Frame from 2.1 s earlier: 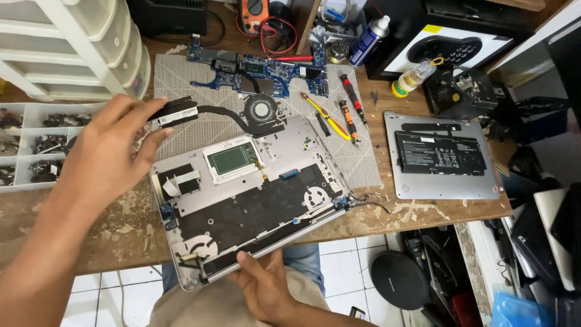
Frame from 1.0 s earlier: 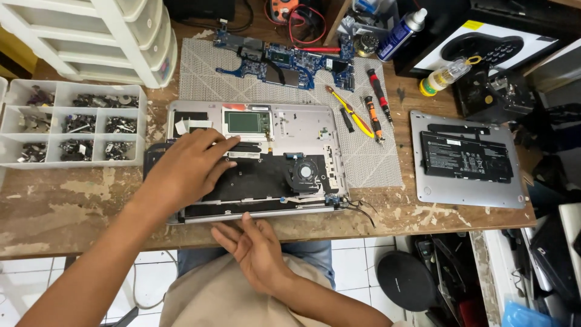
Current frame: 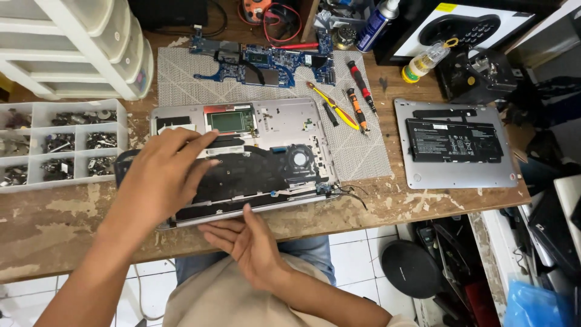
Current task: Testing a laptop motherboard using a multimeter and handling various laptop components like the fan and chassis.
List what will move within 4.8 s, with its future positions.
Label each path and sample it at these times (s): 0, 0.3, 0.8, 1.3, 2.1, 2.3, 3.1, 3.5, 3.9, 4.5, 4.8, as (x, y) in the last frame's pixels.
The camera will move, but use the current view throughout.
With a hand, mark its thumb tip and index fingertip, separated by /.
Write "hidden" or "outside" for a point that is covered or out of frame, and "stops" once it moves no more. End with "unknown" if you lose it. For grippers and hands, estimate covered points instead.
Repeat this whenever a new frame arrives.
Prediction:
silver laptop chassis: (243, 162) (240, 159) (239, 159) (254, 164) (412, 169) (440, 170) (454, 154) (452, 155) (452, 150) (449, 146) (449, 146)
black fan and heatsink assembly: (223, 148) (202, 145) (202, 137) (205, 127) (202, 137) (209, 138) (232, 138) (232, 139) (234, 142) (234, 141) (261, 135)
left hand: (213, 165)/(216, 133) (190, 162)/(190, 131) (188, 156)/(184, 124) (191, 149)/(189, 122) (192, 154)/(192, 125) (199, 154)/(200, 129) (225, 152)/(228, 126) (226, 153)/(228, 126) (228, 153)/(230, 129) (227, 154)/(230, 133) (251, 146)/(257, 128)
right hand: (245, 204)/(229, 217) (240, 195)/(218, 206) (230, 202)/(232, 204) (251, 214)/(249, 189) (417, 212)/(407, 201) (440, 211)/(439, 210) (460, 190)/(458, 192) (461, 191)/(451, 199) (460, 186)/(450, 195) (457, 187)/(453, 204) (317, 179)/(319, 168)

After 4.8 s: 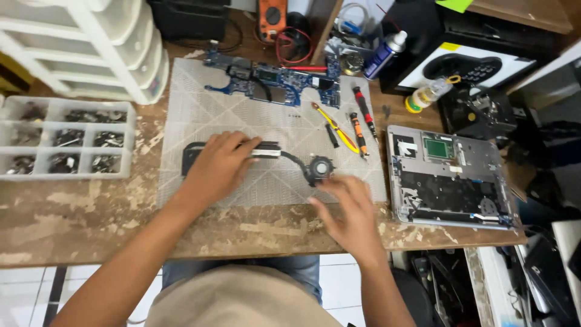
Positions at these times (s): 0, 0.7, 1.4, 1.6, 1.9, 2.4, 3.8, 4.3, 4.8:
black fan and heatsink assembly: (263, 150) (290, 155) (434, 178) stops
left hand: (253, 160)/(260, 143) (262, 169)/(266, 141) (252, 165)/(254, 149) (253, 171)/(255, 151) (251, 172)/(253, 154) (262, 163)/(266, 150) (215, 89)/(213, 89) (216, 92)/(218, 91) (211, 93)/(214, 93)
right hand: (313, 199)/(316, 188) (319, 167)/(314, 158) (456, 192)/(455, 186) (455, 191)/(454, 185) (454, 191)/(455, 185) (441, 165)/(443, 162) (335, 113)/(335, 107) (326, 104)/(340, 86) (328, 96)/(344, 82)

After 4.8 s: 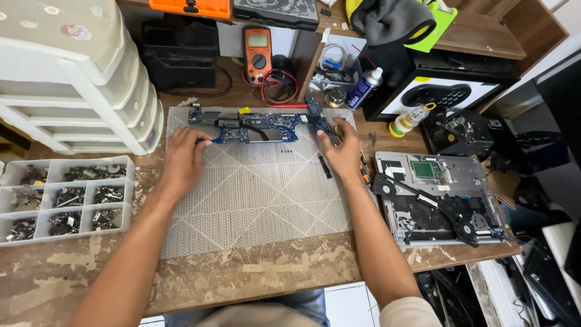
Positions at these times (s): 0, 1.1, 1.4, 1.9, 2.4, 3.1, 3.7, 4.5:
blue laptop motherboard: (261, 125) (256, 144) (251, 178) (246, 189) (250, 193) (245, 194) stops
red test probe with lead: (290, 106) (290, 106) (290, 106) (290, 106) (290, 106) hidden hidden (283, 85)
left hand: (208, 143)/(211, 142) (190, 175)/(198, 171) (192, 212)/(187, 212) (192, 206)/(180, 208) (206, 206)/(188, 216) (233, 186)/(213, 199) (233, 186)/(214, 194) (234, 182)/(219, 190)
right hand: (317, 133)/(331, 118) (334, 144)/(335, 125) (330, 180)/(318, 147) (324, 175)/(320, 163) (306, 136)/(303, 129) (278, 107)/(273, 100) (279, 113)/(275, 94) (291, 98)/(281, 78)

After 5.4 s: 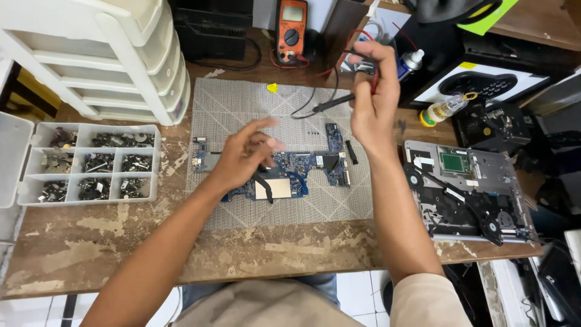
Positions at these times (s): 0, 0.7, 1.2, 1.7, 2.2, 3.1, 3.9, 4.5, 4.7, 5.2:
orange multimeter: (291, 30) (291, 30) (291, 30) (291, 30) (291, 30) (281, 30) (307, 35) (301, 27) (292, 29) (288, 25)
red test probe with lead: (363, 89) (330, 182) (340, 172) (311, 160) (238, 118) (219, 118) (203, 120) (200, 123) (204, 118) (209, 114)
black test probe with lead: (333, 104) (312, 203) (319, 168) (288, 153) (238, 123) (223, 135) hidden hidden hidden hidden
left hand: (276, 144)/(277, 122) (256, 138)/(284, 123) (239, 107)/(232, 75) (273, 141)/(286, 125) (254, 119)/(263, 115) (230, 125)/(230, 124) (214, 112)/(219, 125) (212, 118)/(219, 127) (209, 120)/(220, 123) (214, 117)/(227, 123)
right hand: (365, 77)/(357, 50) (312, 169)/(283, 156) (322, 144)/(312, 112) (300, 131)/(296, 102) (239, 105)/(230, 96) (263, 48)/(308, 21) (306, 38)/(306, 37) (281, 45)/(313, 18) (275, 47)/(310, 20) (269, 44)/(297, 30)

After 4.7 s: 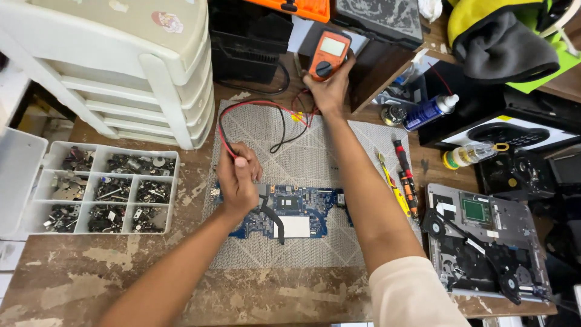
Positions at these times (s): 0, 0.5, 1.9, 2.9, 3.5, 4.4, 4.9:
orange multimeter: (328, 58) (323, 53) (323, 75) stops
red test probe with lead: (233, 154) (239, 148) (290, 170) (323, 175) (317, 175) stops
left hand: (242, 160)/(250, 160) (246, 156)/(255, 159) (294, 161)/(302, 162) (290, 164)/(290, 172) (291, 162)/(291, 171) stops
right hand: (306, 73)/(346, 50) (300, 68)/(330, 57) (290, 182)/(294, 166) (316, 179)/(318, 174) (312, 179)/(313, 173) stops

